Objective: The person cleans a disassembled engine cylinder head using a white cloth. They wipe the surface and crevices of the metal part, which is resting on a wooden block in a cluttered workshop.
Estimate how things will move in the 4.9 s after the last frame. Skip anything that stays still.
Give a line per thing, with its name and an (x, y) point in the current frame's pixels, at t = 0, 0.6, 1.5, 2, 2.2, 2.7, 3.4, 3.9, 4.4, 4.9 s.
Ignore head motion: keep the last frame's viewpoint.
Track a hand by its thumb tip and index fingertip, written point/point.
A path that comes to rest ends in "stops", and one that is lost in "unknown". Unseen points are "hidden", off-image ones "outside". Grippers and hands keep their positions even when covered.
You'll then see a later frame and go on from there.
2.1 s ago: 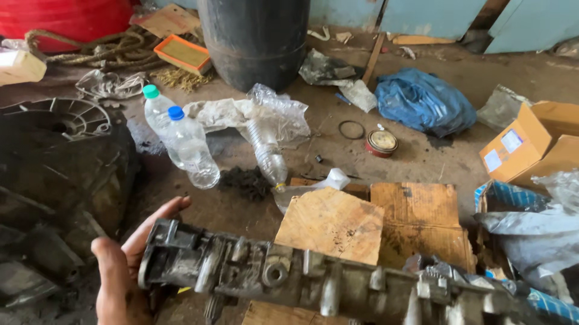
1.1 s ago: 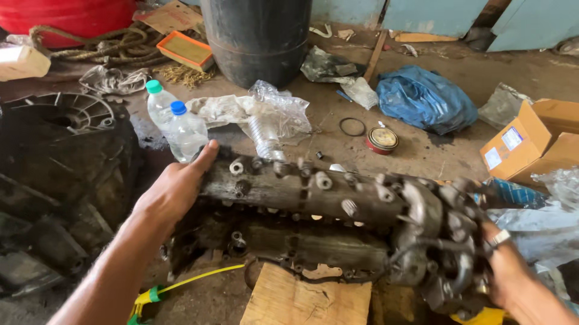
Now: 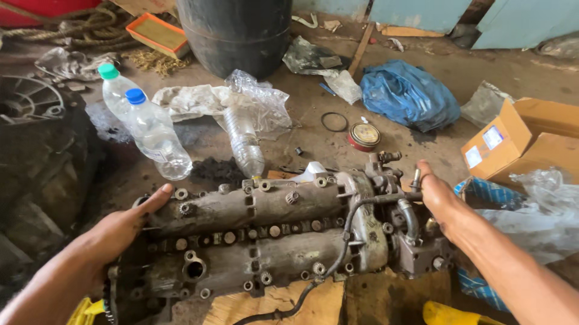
flat silver metal scraper blade: hidden hidden outside (348, 190) (343, 189) (340, 182) (332, 192) (327, 189) (357, 196) (349, 204)
left hand: (159, 197)/(168, 226) (167, 205)/(127, 204) (273, 292)/(255, 248) (293, 273)/(262, 231) (294, 273)/(262, 234) (294, 274)/(261, 236) (294, 278)/(263, 240) (294, 277)/(264, 239) (296, 280)/(266, 244) (297, 275)/(265, 238)
right hand: (425, 165)/(410, 188) (411, 288)/(403, 276) outside/(372, 322) (346, 188)/(364, 192) (339, 192)/(354, 205) (339, 182)/(353, 194) (331, 191)/(347, 206) (324, 189)/(338, 205) (350, 202)/(362, 205) (337, 207)/(344, 209)

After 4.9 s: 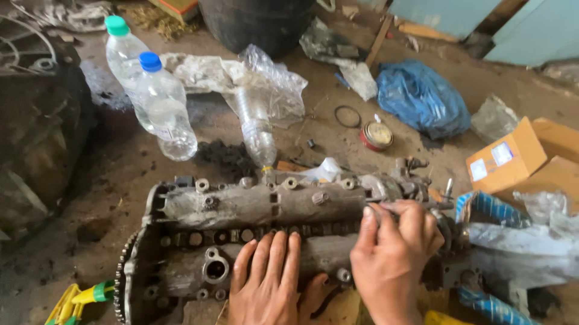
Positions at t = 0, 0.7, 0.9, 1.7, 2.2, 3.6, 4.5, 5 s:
flat silver metal scraper blade: (385, 209) (363, 180) (360, 175) (338, 165) (294, 182) (298, 240) (245, 236) (240, 249)
left hand: (323, 276)/(291, 235) (317, 275)/(287, 234) (324, 273)/(291, 232) (321, 277)/(291, 234) (313, 273)/(282, 231) (158, 228)/(154, 219) (129, 231)/(146, 227) (119, 224)/(147, 219)
right hand: (373, 211)/(378, 214) (347, 181)/(359, 190) (346, 177)/(363, 186) (328, 165)/(340, 176) (295, 187)/(308, 191) (291, 235)/(295, 228) (243, 226)/(249, 220) (189, 246)/(199, 232)

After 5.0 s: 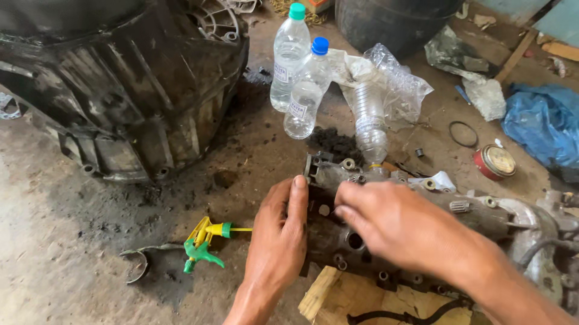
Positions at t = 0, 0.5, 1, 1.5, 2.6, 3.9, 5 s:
flat silver metal scraper blade: (365, 234) (362, 245) (357, 256) (354, 259) hidden hidden hidden
left hand: (297, 181)/(301, 183) (297, 184)/(300, 185) (298, 184)/(301, 185) (297, 188)/(300, 186) (305, 189)/(306, 186) (303, 197)/(302, 190) (297, 197)/(296, 190)
right hand: (340, 217)/(347, 207) (348, 235)/(359, 235) (356, 250)/(361, 256) (351, 256)/(354, 260) (341, 257)/(347, 251) (336, 255)/(351, 245) (339, 248)/(349, 240)

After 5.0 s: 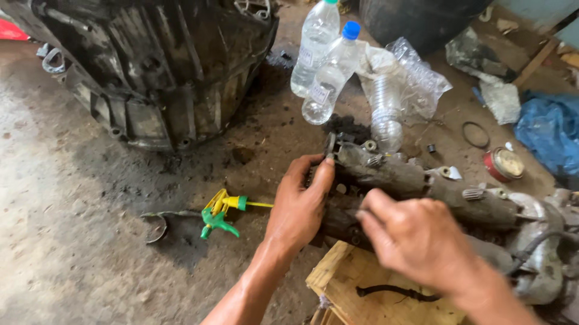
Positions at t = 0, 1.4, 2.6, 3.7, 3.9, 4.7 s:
flat silver metal scraper blade: hidden (356, 234) (344, 232) hidden hidden hidden
right hand: (361, 215)/(370, 208) (351, 235)/(355, 239) (343, 231)/(349, 236) (363, 225)/(365, 208) (363, 227)/(351, 200) (367, 216)/(369, 206)

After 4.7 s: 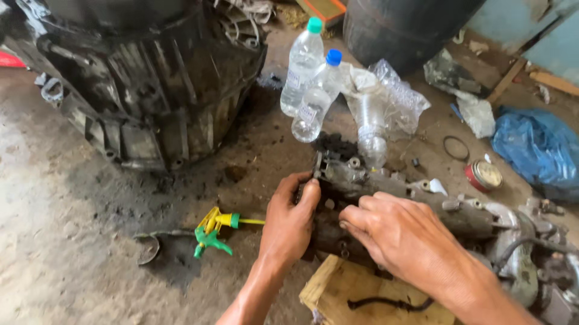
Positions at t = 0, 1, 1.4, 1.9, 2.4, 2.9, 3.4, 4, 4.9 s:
flat silver metal scraper blade: hidden (410, 241) (390, 224) (394, 223) (385, 213) (377, 195) (371, 207) (413, 212) (371, 215)
right hand: (353, 231)/(354, 221) (397, 236)/(397, 243) (387, 220)/(387, 231) (389, 222)/(391, 232) (367, 218)/(371, 213) (361, 209)/(363, 208) (360, 216)/(361, 213) (383, 222)/(382, 219) (354, 220)/(360, 211)

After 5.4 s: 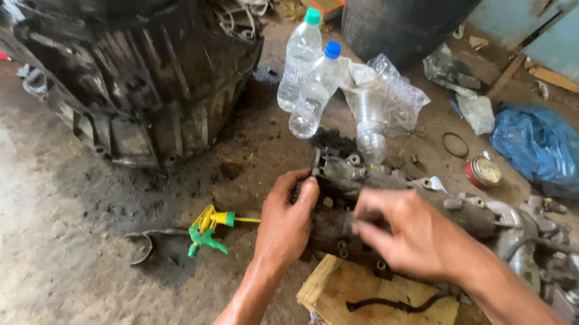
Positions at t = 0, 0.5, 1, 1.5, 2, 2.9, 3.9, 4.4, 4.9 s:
flat silver metal scraper blade: (366, 218) (400, 220) (397, 232) (396, 238) (393, 241) (393, 216) (430, 218) (417, 219) (445, 239)
right hand: (361, 231)/(362, 221) (384, 228)/(386, 222) (375, 235)/(377, 238) (375, 230)/(377, 232) (378, 233)/(378, 238) (377, 225)/(382, 212) (415, 229)/(424, 210) (406, 218)/(402, 218) (437, 237)/(436, 237)

